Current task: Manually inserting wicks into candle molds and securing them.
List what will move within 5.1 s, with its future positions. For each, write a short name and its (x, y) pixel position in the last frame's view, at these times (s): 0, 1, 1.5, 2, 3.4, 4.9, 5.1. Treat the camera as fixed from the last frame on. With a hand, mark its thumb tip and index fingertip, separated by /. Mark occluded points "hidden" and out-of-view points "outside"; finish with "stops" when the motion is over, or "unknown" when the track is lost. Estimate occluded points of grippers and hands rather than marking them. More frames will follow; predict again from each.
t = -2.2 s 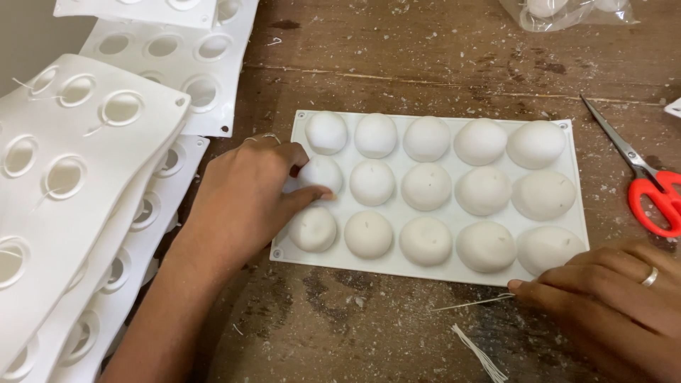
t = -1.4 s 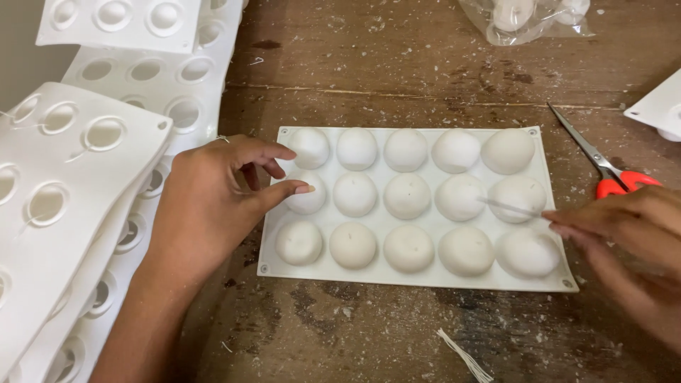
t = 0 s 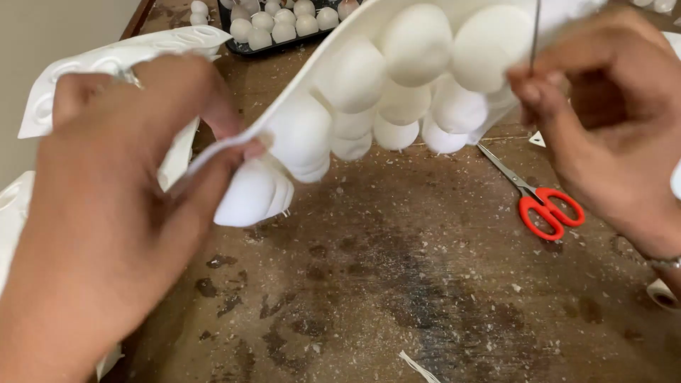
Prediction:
white silicone 15-cavity mold: (372, 90) hidden hidden (364, 224) (364, 235) (360, 233) (357, 234)
long metal needle: (535, 37) (478, 265) (467, 258) (470, 264) (461, 258) (537, 379) (537, 379)
right hand: (521, 95)/(516, 90) (512, 253)/(514, 255) (492, 235)/(523, 253) (503, 246)/(512, 269) (516, 334)/(503, 318) (522, 308)/(503, 285) (473, 303)/(480, 294)

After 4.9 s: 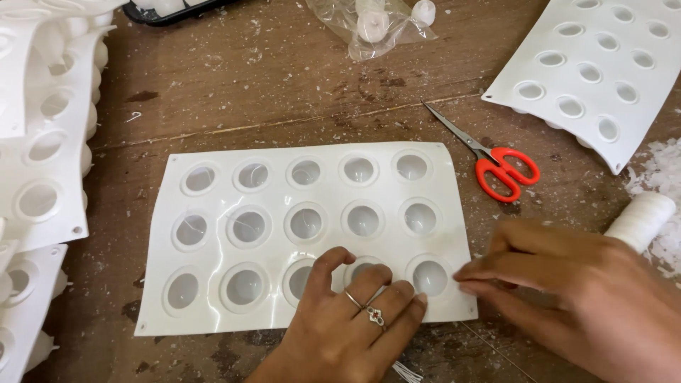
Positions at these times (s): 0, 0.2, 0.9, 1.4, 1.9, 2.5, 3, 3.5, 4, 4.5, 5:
bundle of cut white wicks: (408, 372) (408, 372) (408, 372) (408, 372) (408, 372) (408, 372) (408, 372) (395, 371) (383, 370) (398, 367) (400, 369)
left hand: (408, 317)/(413, 304) (408, 312)/(411, 306) (410, 300)/(413, 295) (402, 303)/(413, 289) (402, 303)/(413, 289) (406, 303)/(415, 289) (414, 319)/(416, 285) (396, 354)/(374, 344) (370, 375)/(387, 363) (372, 363)/(372, 359) (325, 373)/(337, 349)
right hand: (485, 294)/(465, 272) (436, 292)/(443, 281) (425, 273)/(424, 267) (429, 272)/(424, 264) (431, 267)/(417, 259) (428, 258)/(421, 250) (442, 302)/(439, 301) outside outside (414, 354)/(413, 349) (445, 297)/(435, 288)

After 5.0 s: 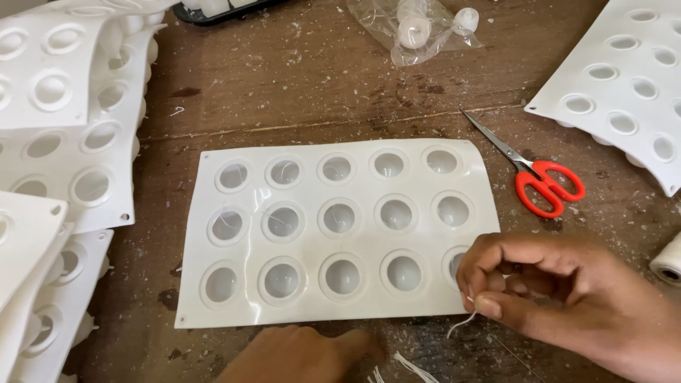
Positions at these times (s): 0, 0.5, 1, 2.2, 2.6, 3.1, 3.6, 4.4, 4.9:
long metal needle: (517, 357) (517, 357) hidden hidden hidden (430, 321) (430, 327) hidden hidden
single white wick string: (462, 321) (535, 331) (594, 339) hidden (487, 380) (453, 372) (450, 329) (454, 335) (460, 340)
left hand: (357, 374)/(368, 351) (425, 361)/(427, 341) (427, 312)/(436, 263) (465, 382)/(468, 356) (438, 373)/(434, 349) (434, 349)/(430, 324) (430, 331)/(429, 327) (430, 349)/(430, 343) (433, 350)/(433, 348)
right hand: (488, 308)/(478, 298) (523, 325)/(509, 292) (522, 371)/(528, 356) (492, 377)/(500, 364) (471, 361)/(478, 350) (440, 345)/(433, 339) (467, 336)/(453, 312) (498, 346)/(477, 289) (556, 313)/(492, 297)

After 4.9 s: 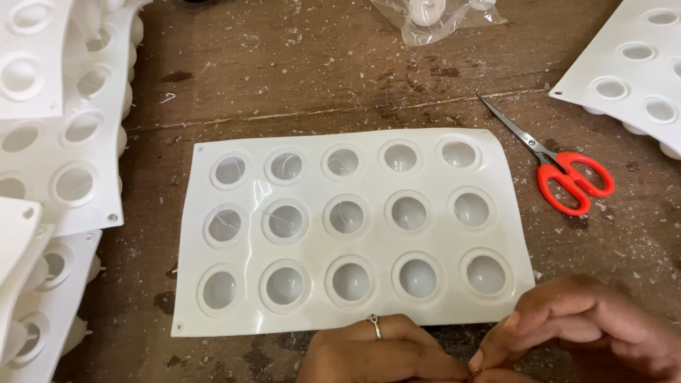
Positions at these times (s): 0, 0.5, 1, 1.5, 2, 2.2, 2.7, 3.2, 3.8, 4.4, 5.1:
long metal needle: hidden hidden (419, 309) (416, 328) (412, 348) (398, 347) hidden hidden hidden hidden hidden
single white wick string: (478, 371) (463, 361) (450, 351) (448, 337) (442, 339) (445, 338) (449, 338) (454, 337) (459, 341) (460, 357) (463, 357)
left hand: outside outside/(453, 379) (410, 321)/(422, 332) (457, 349)/(428, 355) (442, 357)/(430, 355) (438, 356)/(429, 353) (428, 333)/(446, 345) (443, 343)/(459, 350) (446, 350)/(457, 352) (452, 371)/(457, 364) outside
right hand: (599, 351)/(515, 319) (541, 369)/(525, 326) (504, 365)/(503, 329) (477, 382)/(474, 347) (468, 371)/(463, 321) (469, 364)/(464, 343) (471, 342)/(465, 326) (473, 342)/(468, 321) (475, 340)/(470, 324) (467, 361)/(467, 351) (565, 342)/(589, 327)

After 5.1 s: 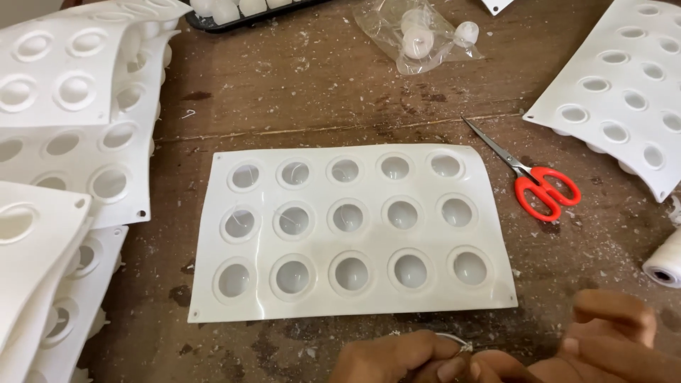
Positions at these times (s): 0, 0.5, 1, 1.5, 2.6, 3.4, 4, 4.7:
long metal needle: hidden hidden hidden hidden (428, 350) (431, 354) (433, 356) (400, 331)
single white wick string: (453, 339) (438, 334) (422, 329) hidden (456, 360) (454, 352) (454, 354) (456, 343)
left hand: (465, 369)/(460, 373) (460, 372)/(458, 376) (449, 361)/(451, 361) outside (447, 365)/(439, 350) (442, 358)/(431, 350) (438, 356)/(435, 347) (442, 354)/(434, 335)
right hand: (548, 343)/(568, 328) (548, 355)/(549, 348) (460, 355)/(449, 330) (463, 373)/(472, 362) (452, 339)/(465, 348) (455, 354)/(461, 340) (454, 335)/(475, 339) (461, 347)/(452, 336)

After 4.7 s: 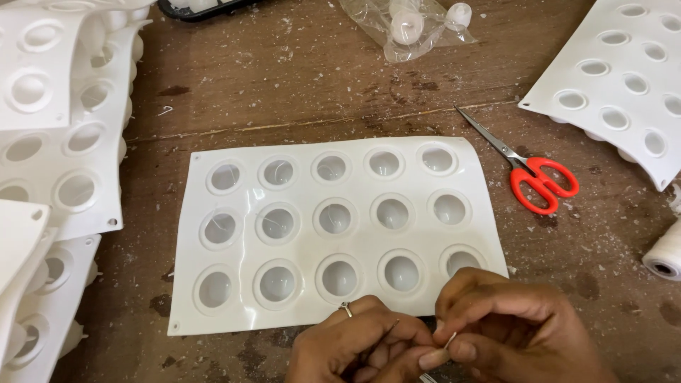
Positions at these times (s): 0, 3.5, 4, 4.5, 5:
long metal needle: (392, 330) hidden hidden (436, 339) hidden
single white wick string: (450, 340) (451, 356) (451, 356) (451, 356) (441, 344)
right hand: (455, 345)/(446, 333) (475, 357)/(463, 339) (509, 351)/(516, 333) (467, 353)/(487, 339) (459, 329)/(461, 315)

